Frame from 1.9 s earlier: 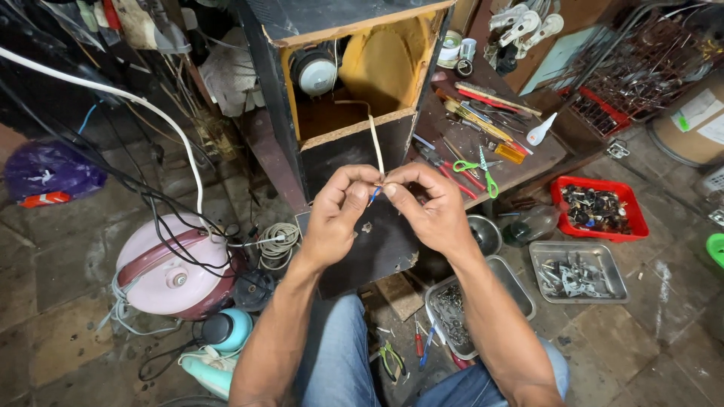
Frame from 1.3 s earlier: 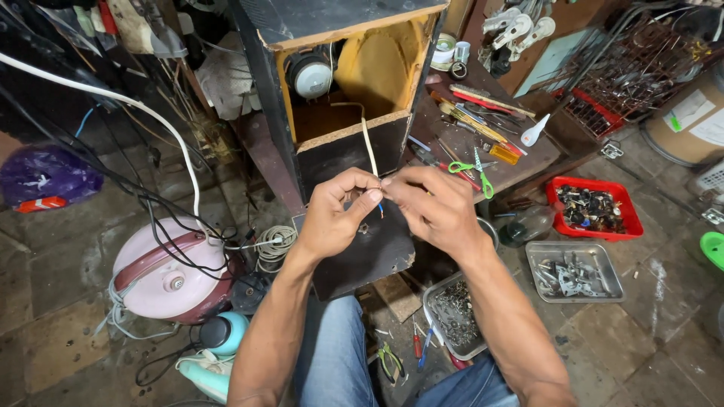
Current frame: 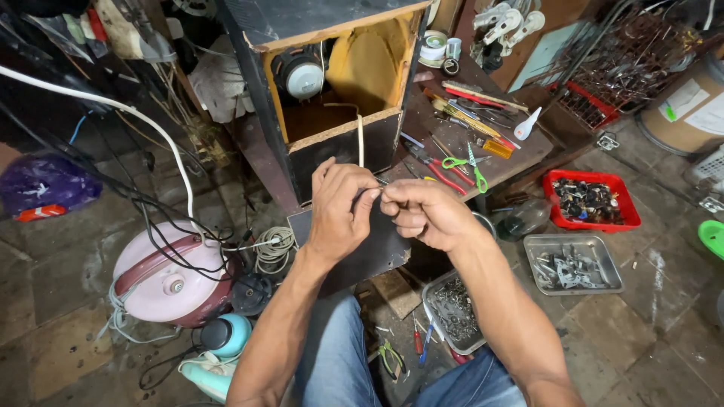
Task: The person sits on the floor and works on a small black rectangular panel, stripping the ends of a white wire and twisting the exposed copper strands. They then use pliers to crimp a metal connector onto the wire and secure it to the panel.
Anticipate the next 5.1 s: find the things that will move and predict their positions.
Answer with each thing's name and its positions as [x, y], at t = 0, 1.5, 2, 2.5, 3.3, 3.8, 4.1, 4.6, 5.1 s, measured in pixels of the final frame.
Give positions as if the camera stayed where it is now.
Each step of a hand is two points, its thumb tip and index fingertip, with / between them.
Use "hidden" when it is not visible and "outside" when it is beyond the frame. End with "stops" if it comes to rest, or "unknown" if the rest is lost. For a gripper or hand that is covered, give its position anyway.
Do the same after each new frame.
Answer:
black rectangular wooden panel: [351, 244] [351, 244] [351, 244] [351, 243] [373, 255] [397, 234] [396, 224] [390, 218] [385, 218]
white wire: [361, 138] [338, 135] [339, 139] [333, 146] stops
left hand: [378, 188]/[375, 189] [388, 187]/[389, 186] [361, 188]/[365, 185] [321, 231]/[301, 187] [355, 232]/[356, 242] [379, 209]/[374, 217] [376, 198]/[371, 205] [370, 194]/[367, 200] [367, 194]/[364, 200]
right hand: [390, 191]/[387, 198] [399, 185]/[397, 182] [384, 219]/[381, 210] [376, 241]/[402, 218] [385, 197]/[389, 181] [392, 217]/[388, 211] [387, 206]/[384, 202] [385, 202]/[379, 198] [384, 202]/[377, 199]

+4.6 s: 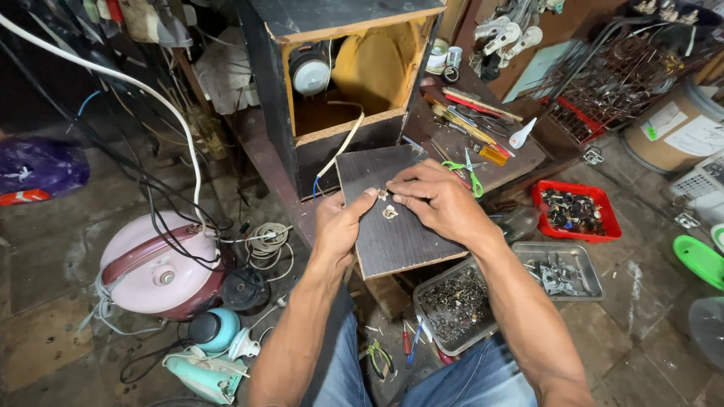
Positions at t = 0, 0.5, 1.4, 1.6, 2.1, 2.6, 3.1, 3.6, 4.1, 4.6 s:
black rectangular wooden panel: [400, 213] [396, 212] [397, 215] [397, 215] [397, 219] [395, 225] [397, 233] [393, 243] [396, 247] [396, 255]
left hand: [376, 190]/[373, 197] [373, 190]/[369, 196] [371, 191]/[368, 196] [373, 192]/[369, 197] [380, 200]/[372, 200] [386, 207]/[379, 207] [370, 198]/[378, 213] [375, 205]/[381, 220] [377, 212]/[380, 225] [381, 215]/[384, 231]
right hand: [392, 198]/[386, 194] [391, 198]/[385, 195] [392, 203]/[386, 197] [394, 204]/[389, 201] [402, 203]/[396, 198] [395, 214]/[398, 213] [394, 220]/[385, 218] [399, 225]/[387, 213] [402, 225]/[398, 216] [400, 238]/[397, 237]

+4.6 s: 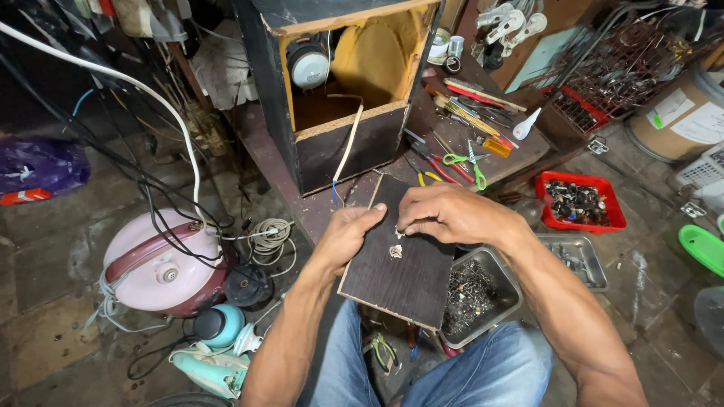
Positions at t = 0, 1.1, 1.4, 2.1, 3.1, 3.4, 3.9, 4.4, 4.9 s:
black rectangular wooden panel: [399, 251] [391, 245] [389, 252] [361, 260] [383, 236] stops
white wire: [352, 135] [352, 135] [352, 135] [350, 134] [369, 136] [362, 136] stops
left hand: [384, 210]/[387, 227] [376, 210]/[379, 227] [377, 222]/[377, 239] [335, 222]/[340, 231] [379, 192]/[374, 206] [382, 200]/[378, 201] [383, 205]/[382, 200] stops
right hand: [403, 233]/[401, 233] [397, 230]/[408, 233] [396, 237]/[409, 244] [333, 208]/[331, 203] [391, 206]/[400, 210] [394, 208]/[402, 214] [395, 211]/[400, 215] [400, 207]/[406, 212] [397, 210]/[405, 213]

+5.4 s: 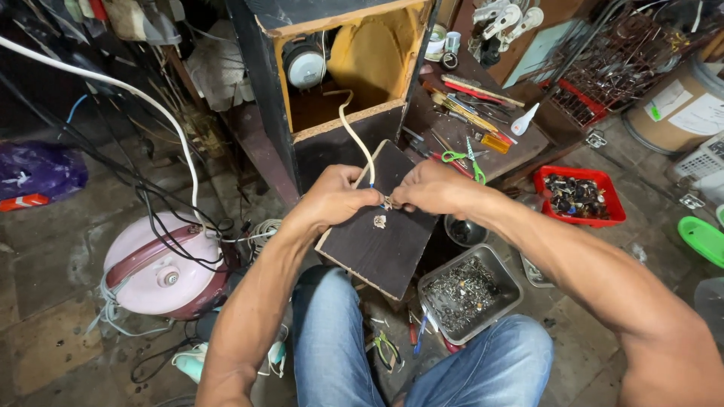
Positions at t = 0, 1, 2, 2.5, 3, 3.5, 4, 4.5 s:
black rectangular wooden panel: [380, 220] [377, 220] [385, 216] [388, 215] [385, 211] [393, 205] stops
right hand: [393, 202]/[403, 209] [393, 201]/[401, 210] [405, 209]/[402, 195] [396, 207]/[398, 204] [399, 198]/[396, 202] [401, 203]/[423, 172] [397, 206]/[411, 171] [393, 204]/[418, 180]

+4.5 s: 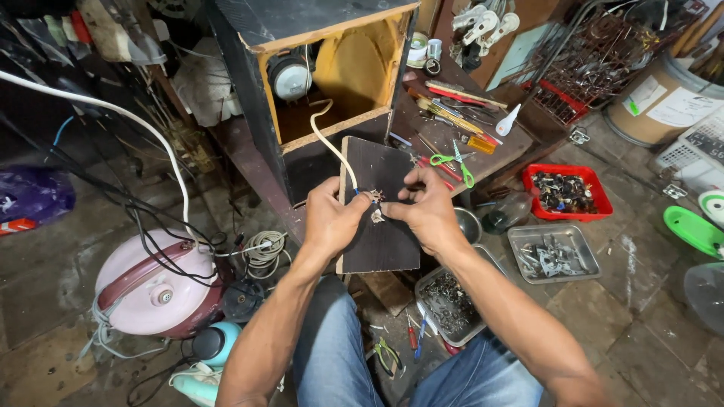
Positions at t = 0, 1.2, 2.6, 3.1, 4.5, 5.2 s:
white wire: [327, 142] [324, 144] [329, 139] [324, 141] [311, 137] [308, 150]
left hand: [368, 195]/[363, 194] [362, 196]/[359, 195] [367, 194]/[362, 193] [368, 192]/[364, 189] [359, 198]/[353, 193] [351, 202]/[345, 199]
right hand: [382, 209]/[406, 184] [378, 202]/[381, 198] [383, 196]/[386, 198] [390, 196]/[385, 189] [379, 192]/[374, 188] [416, 177]/[414, 173]

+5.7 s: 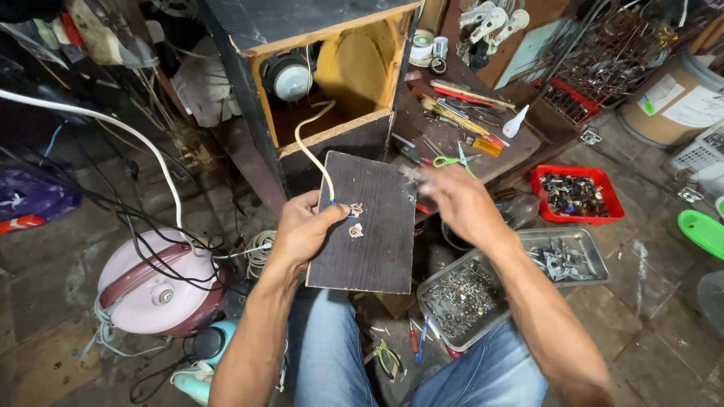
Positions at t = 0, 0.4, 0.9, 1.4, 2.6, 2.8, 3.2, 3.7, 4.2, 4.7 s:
yellow-handled needle-nose pliers: [425, 179] [402, 214] [392, 219] [392, 220] [392, 221] [393, 220] [396, 220] [401, 223] [405, 239] [406, 218]
right hand: [424, 189]/[418, 178] [415, 225]/[403, 212] [401, 225]/[398, 219] [402, 226]/[395, 218] [409, 226]/[399, 217] [413, 227]/[401, 215] [400, 226]/[396, 220] [400, 229]/[397, 229] [397, 239]/[389, 249] [381, 228]/[388, 211]

